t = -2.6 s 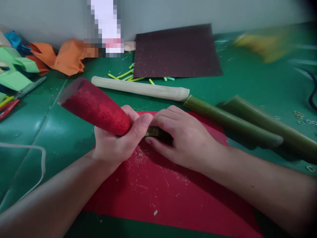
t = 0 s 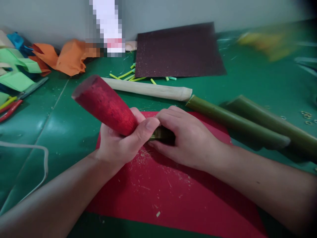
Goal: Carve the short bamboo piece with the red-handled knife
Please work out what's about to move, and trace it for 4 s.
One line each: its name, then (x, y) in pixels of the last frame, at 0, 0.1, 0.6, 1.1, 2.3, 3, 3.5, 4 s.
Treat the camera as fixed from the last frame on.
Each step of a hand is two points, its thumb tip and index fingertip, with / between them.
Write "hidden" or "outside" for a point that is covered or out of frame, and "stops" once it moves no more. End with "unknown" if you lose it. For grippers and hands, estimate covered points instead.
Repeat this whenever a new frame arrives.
red-handled carving knife: (112, 111) (112, 111) (111, 133) (106, 120) (112, 112) (147, 192) (129, 192) (93, 150)
short green bamboo piece: (158, 134) (158, 134) (160, 131) (157, 134) (158, 137) (164, 135) (157, 133) (153, 135)
left hand: (159, 116)/(147, 135) (160, 118)/(147, 135) (167, 134)/(148, 141) (151, 124)/(145, 137) (163, 126)/(148, 133) (169, 147)/(150, 154) (157, 145)/(149, 149) (144, 126)/(141, 133)
right hand: (152, 139)/(157, 135) (152, 139)/(156, 135) (151, 139)/(153, 133) (151, 139)/(151, 135) (152, 140)/(151, 138) (154, 140)/(156, 140) (153, 139)/(153, 138) (152, 139)/(151, 134)

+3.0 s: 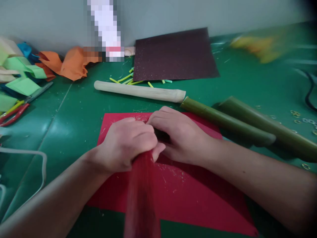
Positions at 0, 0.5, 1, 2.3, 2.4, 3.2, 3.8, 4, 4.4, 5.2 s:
red-handled carving knife: (143, 185) (126, 185) (94, 147) (110, 106) (110, 106) (130, 91) (130, 90) (133, 93) (134, 99) (124, 96)
short green bamboo piece: (159, 135) (153, 133) (149, 135) (149, 134) (150, 133) (149, 134) (146, 131) stops
left hand: (163, 145)/(146, 152) (152, 144)/(145, 147) (140, 126)/(137, 132) (141, 107)/(136, 125) (142, 107)/(136, 124) (148, 100)/(139, 116) (148, 99)/(138, 115) (150, 101)/(139, 117) (153, 106)/(139, 121) (153, 101)/(144, 114)
right hand: (150, 139)/(152, 139) (149, 138)/(149, 137) (148, 138)/(148, 134) (149, 139)/(147, 130) (148, 138)/(147, 129) (152, 140)/(149, 131) (150, 138)/(143, 126) (151, 137)/(144, 125) (153, 137)/(147, 127) (153, 135)/(149, 127)

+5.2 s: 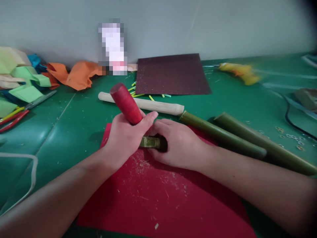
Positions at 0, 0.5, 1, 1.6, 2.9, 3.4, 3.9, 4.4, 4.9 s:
red-handled carving knife: (129, 109) (128, 112) (121, 113) (127, 113) (127, 113) (125, 112) (134, 114) (130, 112) (137, 116)
short green bamboo piece: (150, 142) (151, 142) (150, 142) (151, 142) (151, 144) (153, 143) (155, 144) (154, 141) (158, 140)
left hand: (157, 115)/(147, 126) (157, 114)/(145, 131) (151, 110)/(145, 130) (155, 115)/(144, 130) (154, 116)/(144, 133) (152, 115)/(142, 131) (157, 120)/(142, 136) (157, 118)/(147, 131) (163, 126)/(149, 140)

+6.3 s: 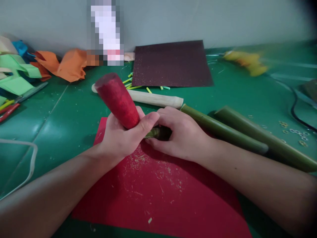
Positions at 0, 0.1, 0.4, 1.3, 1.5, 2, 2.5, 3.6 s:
red-handled carving knife: (122, 107) (127, 108) (125, 104) (121, 104) (116, 105) (132, 113) (115, 104) (123, 105)
left hand: (156, 113)/(143, 129) (159, 116)/(143, 132) (157, 114)/(145, 127) (154, 112)/(143, 123) (154, 109)/(142, 125) (163, 122)/(147, 133) (154, 112)/(142, 128) (157, 114)/(143, 130)
right hand: (151, 136)/(150, 132) (151, 136)/(152, 131) (152, 137)/(152, 132) (151, 138)/(153, 132) (151, 138)/(151, 133) (152, 137)/(158, 135) (151, 138)/(151, 132) (152, 138)/(149, 129)

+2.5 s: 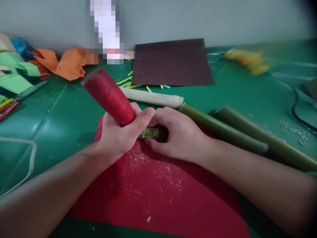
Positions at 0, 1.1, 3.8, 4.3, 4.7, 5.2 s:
red-handled carving knife: (114, 102) (122, 104) hidden (104, 123) (107, 122) (117, 112)

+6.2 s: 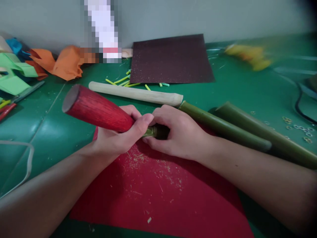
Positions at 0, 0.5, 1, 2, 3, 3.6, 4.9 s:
red-handled carving knife: (106, 114) (114, 110) (108, 117) (108, 113) (107, 110) (106, 111) (110, 112)
right hand: (147, 136)/(149, 132) (147, 136)/(151, 131) (147, 137)/(154, 133) (148, 137)/(156, 134) (149, 139)/(152, 134) stops

